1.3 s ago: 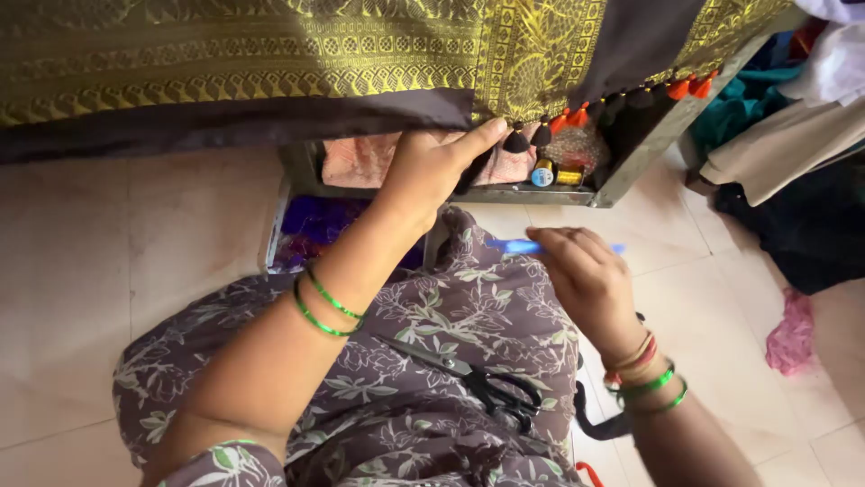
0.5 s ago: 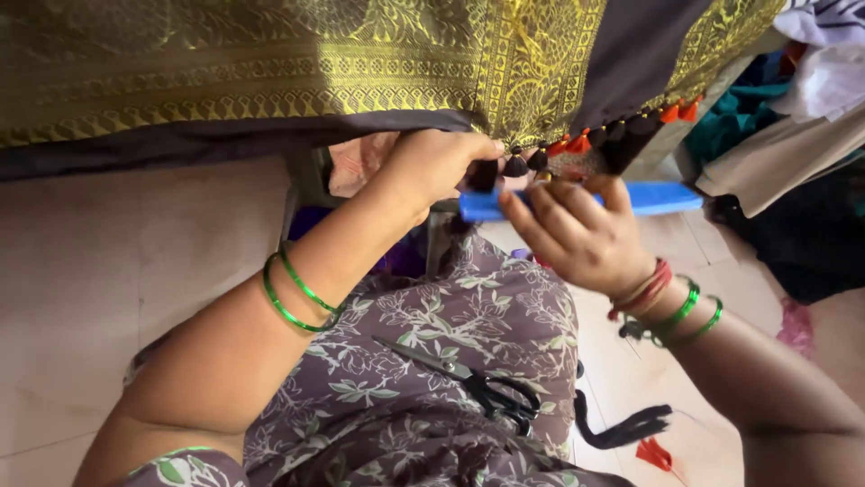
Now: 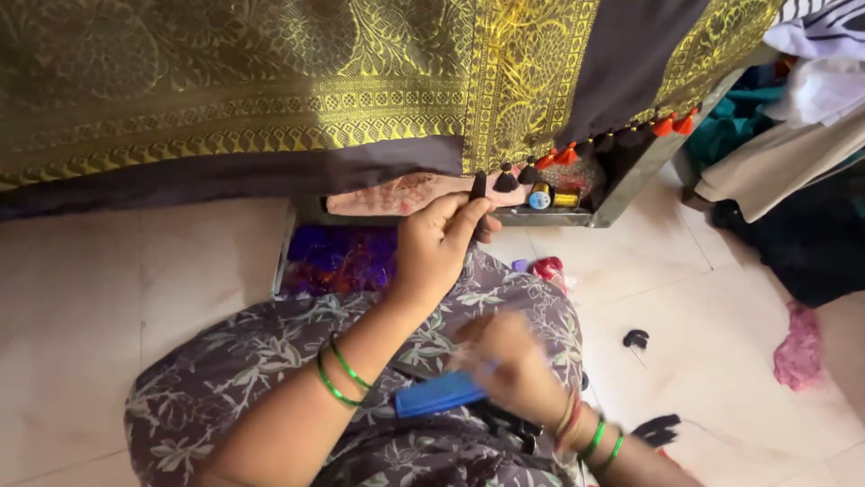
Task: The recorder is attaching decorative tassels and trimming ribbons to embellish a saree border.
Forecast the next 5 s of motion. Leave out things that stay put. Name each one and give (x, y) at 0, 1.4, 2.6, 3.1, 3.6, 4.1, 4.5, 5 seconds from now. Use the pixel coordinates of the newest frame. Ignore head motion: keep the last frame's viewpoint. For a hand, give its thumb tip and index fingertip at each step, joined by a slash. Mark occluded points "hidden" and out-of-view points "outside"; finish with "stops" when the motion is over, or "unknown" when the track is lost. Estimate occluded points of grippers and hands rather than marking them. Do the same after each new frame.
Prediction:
blue plastic comb: (459, 388) (464, 360) stops
dark tassel thread bundle: (480, 206) (496, 244) (503, 224) (497, 247) (492, 266) (477, 237) (436, 265) hidden
gold-patterned dark saree: (392, 88) (390, 81) (388, 75) (395, 91) (393, 92) (384, 87) (373, 77) (368, 67)
left hand: (484, 204)/(492, 208) (495, 208)/(498, 212) (495, 203)/(508, 210) (484, 200)/(498, 204) (488, 204)/(502, 210) (480, 197)/(495, 206) (489, 213)/(472, 218) (451, 189)/(450, 179)
right hand: (463, 360)/(468, 349) (501, 213)/(489, 222) (517, 277)/(508, 271) (821, 299)/(813, 289) (501, 292)/(495, 235) (561, 279)/(560, 260) (499, 190)/(488, 180) (468, 167)/(467, 153)

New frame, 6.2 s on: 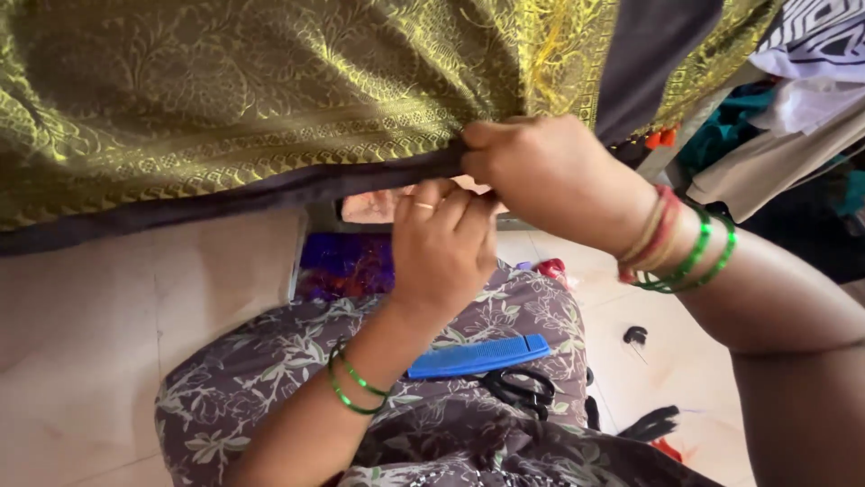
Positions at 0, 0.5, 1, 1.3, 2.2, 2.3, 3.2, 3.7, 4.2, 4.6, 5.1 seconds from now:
dark tassel thread bundle: hidden (485, 249) (504, 248) (514, 248) (529, 222) (529, 222) (505, 250) (515, 248) (525, 246) (516, 236) (504, 224)
gold-patterned dark saree: (406, 81) (424, 78) (425, 66) (428, 71) (430, 79) (431, 81) (426, 83) (421, 83) (432, 88) (431, 81) (420, 71)
short gold tying thread: hidden hidden hidden hidden (505, 202) (509, 199) hidden hidden (516, 216) (519, 207) (530, 198)
left hand: (488, 211)/(486, 194) (491, 211)/(491, 210) (511, 206)/(509, 200) (504, 210)/(503, 203) (493, 207)/(490, 202) (485, 198)/(487, 197) (506, 221)/(503, 217) (500, 213)/(496, 210) (511, 226)/(509, 224) (519, 238)/(520, 230) (513, 195)/(528, 165)
right hand: (493, 176)/(482, 173) (557, 228)/(533, 213) (505, 176)/(501, 160) (533, 204)/(532, 202) (521, 204)/(517, 208) (521, 206)/(519, 208) (538, 210)/(533, 187) (523, 213)/(523, 202) (535, 226)/(538, 214) (538, 203)/(549, 197) (539, 213)/(541, 204)

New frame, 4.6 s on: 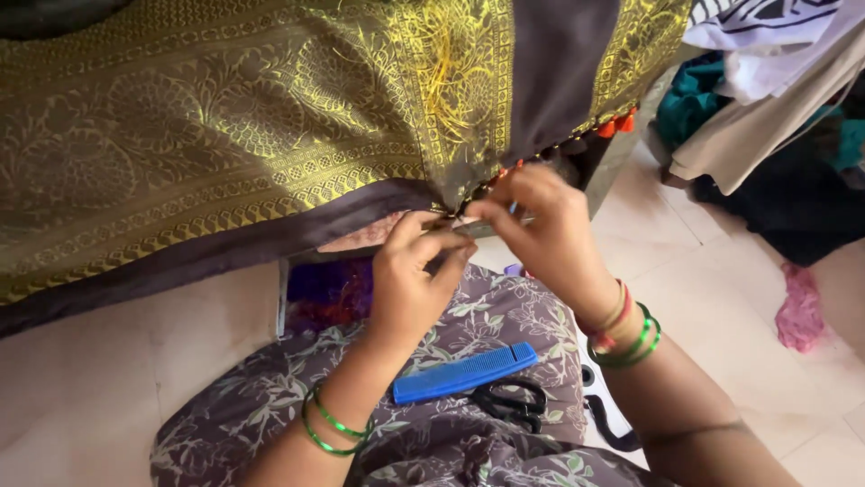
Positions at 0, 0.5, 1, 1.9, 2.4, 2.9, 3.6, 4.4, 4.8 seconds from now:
black-handled scissors: (488, 399) (488, 399) (488, 399) (488, 399) (488, 399) (488, 399) (488, 399) (551, 308) (518, 253)
dark tassel thread bundle: (456, 249) (442, 238) (442, 238) (442, 238) (434, 249) (415, 248) (415, 248) (410, 238) (412, 230)
gold-patterned dark saree: (354, 108) (340, 101) (340, 101) (340, 101) (323, 101) (330, 102) (316, 113) stops
short gold tying thread: (457, 219) (462, 210) (437, 207) (420, 200) (444, 216) (449, 220) (409, 214) (416, 183) (415, 194)
left hand: (464, 249)/(463, 241) (441, 211)/(451, 179) (415, 201)/(409, 207) (424, 216)/(425, 217) (437, 225)/(436, 226) (418, 198)/(409, 206) (403, 229)/(402, 227) (404, 200)/(399, 200) (407, 207)/(401, 211)
right hand: (473, 213)/(483, 206) (478, 222)/(479, 213) (485, 215)/(454, 209) (443, 217)/(430, 190) (465, 231)/(452, 212) (475, 206)/(487, 203) (491, 395)/(486, 382) (587, 359)/(590, 345) (580, 305)/(580, 300)

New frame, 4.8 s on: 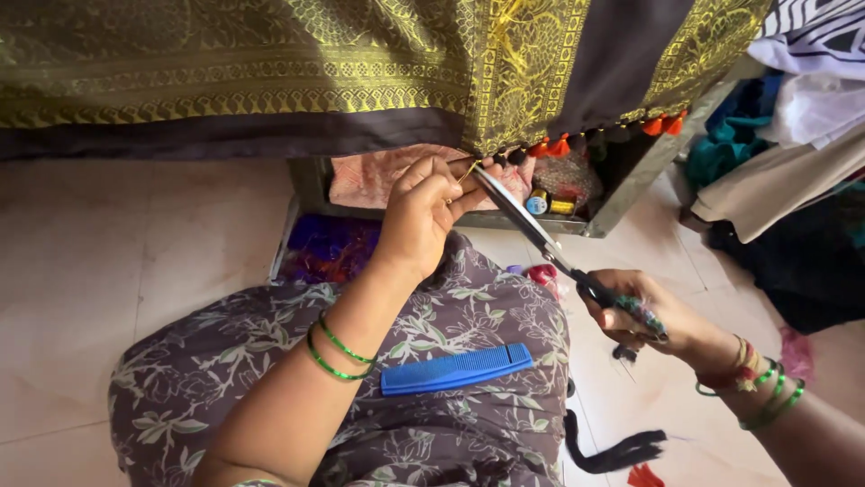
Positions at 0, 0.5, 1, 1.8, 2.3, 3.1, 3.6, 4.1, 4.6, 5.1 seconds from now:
black-handled scissors: (560, 257) (562, 252) (609, 240) (557, 179) (552, 182) (466, 399) stops
dark tassel thread bundle: (467, 207) (466, 200) (466, 195) (467, 206) (462, 222) (433, 222) (409, 249) (445, 256) (542, 243) (513, 277)
gold-patterned dark saree: (392, 65) (392, 65) (402, 60) (388, 71) (388, 71) (388, 71) (388, 71) (388, 71) (388, 71) (414, 77)
short gold tying thread: (465, 174) (461, 179) (442, 175) (414, 170) (414, 170) (414, 170) hidden hidden hidden hidden
left hand: (454, 185)/(449, 188) (447, 197)/(439, 197) (488, 150)/(458, 183) (475, 178)/(486, 184) (475, 179)/(484, 181) (416, 194)/(430, 190) (370, 232)/(388, 227) (391, 264)/(384, 266) (460, 290)/(447, 289) (492, 161)/(489, 195)
right hand: (607, 323)/(602, 319) (611, 315)/(608, 313) (636, 302)/(644, 276) (598, 240)/(615, 191) (589, 249)/(599, 196) (505, 354)/(493, 348) (444, 220)/(432, 212) (459, 224)/(459, 209) (618, 192)/(613, 198) (526, 235)/(527, 231)

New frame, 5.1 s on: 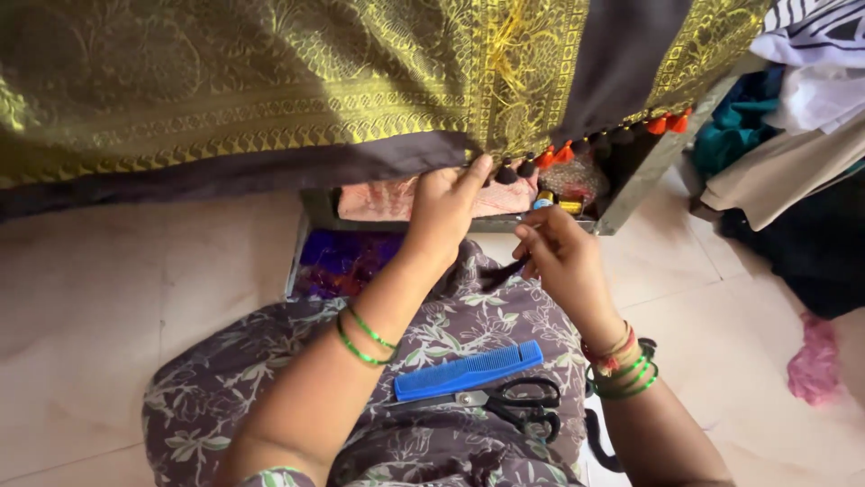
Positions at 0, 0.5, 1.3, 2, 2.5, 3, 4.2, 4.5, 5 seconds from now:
dark tassel thread bundle: (508, 271) (460, 221) (452, 229) (461, 222) (475, 222) (477, 224) (503, 149) (516, 151) (464, 209)
gold-patterned dark saree: (399, 78) (393, 73) (386, 77) (375, 71) (391, 75) (401, 77) stops
thin metal hook needle: hidden hidden hidden (481, 155) (509, 165) (508, 170) (574, 103) (586, 110) hidden
left hand: (484, 159)/(483, 193) (456, 178)/(462, 182) (460, 165)/(468, 195) (468, 158)/(482, 166) (469, 174)/(486, 199) (474, 177)/(492, 194) (467, 167)/(472, 167) (472, 192)/(483, 197) (464, 197)/(480, 200)
right hand: (521, 230)/(522, 226) (484, 200)/(478, 193) (469, 194)/(463, 195) (483, 170)/(485, 172) (522, 151)/(532, 152) (517, 162)/(521, 161) (587, 86)/(600, 92) (617, 92)/(632, 90) (495, 274)/(484, 255)

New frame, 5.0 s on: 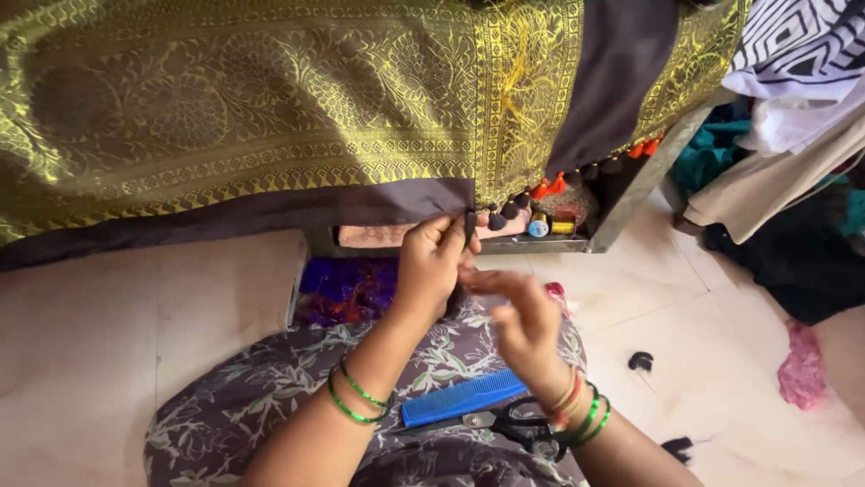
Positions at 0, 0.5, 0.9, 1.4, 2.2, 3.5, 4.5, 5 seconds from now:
blue plastic comb: (470, 396) (470, 396) (470, 396) (538, 269) (544, 238) (460, 399) stops
dark tassel thread bundle: (468, 233) (467, 230) (460, 237) (468, 230) (463, 229) (486, 244) (489, 244) (478, 246)
gold-patterned dark saree: (399, 111) (399, 112) (407, 158) (406, 118) (395, 103) (394, 105) (402, 108) (397, 114)
left hand: (467, 221)/(483, 223) (453, 215)/(464, 215) (469, 200)/(470, 190) (480, 197)/(483, 210) (471, 192)/(476, 205) (477, 220)/(483, 217) (476, 215)/(487, 220) (464, 213)/(476, 217)
right hand: (503, 298)/(490, 278) (477, 199)/(464, 205) (488, 347)/(479, 340) (543, 266)/(528, 255) (546, 233)/(527, 215) (521, 225)/(528, 231) (568, 289)/(570, 286) (596, 246)/(585, 247)

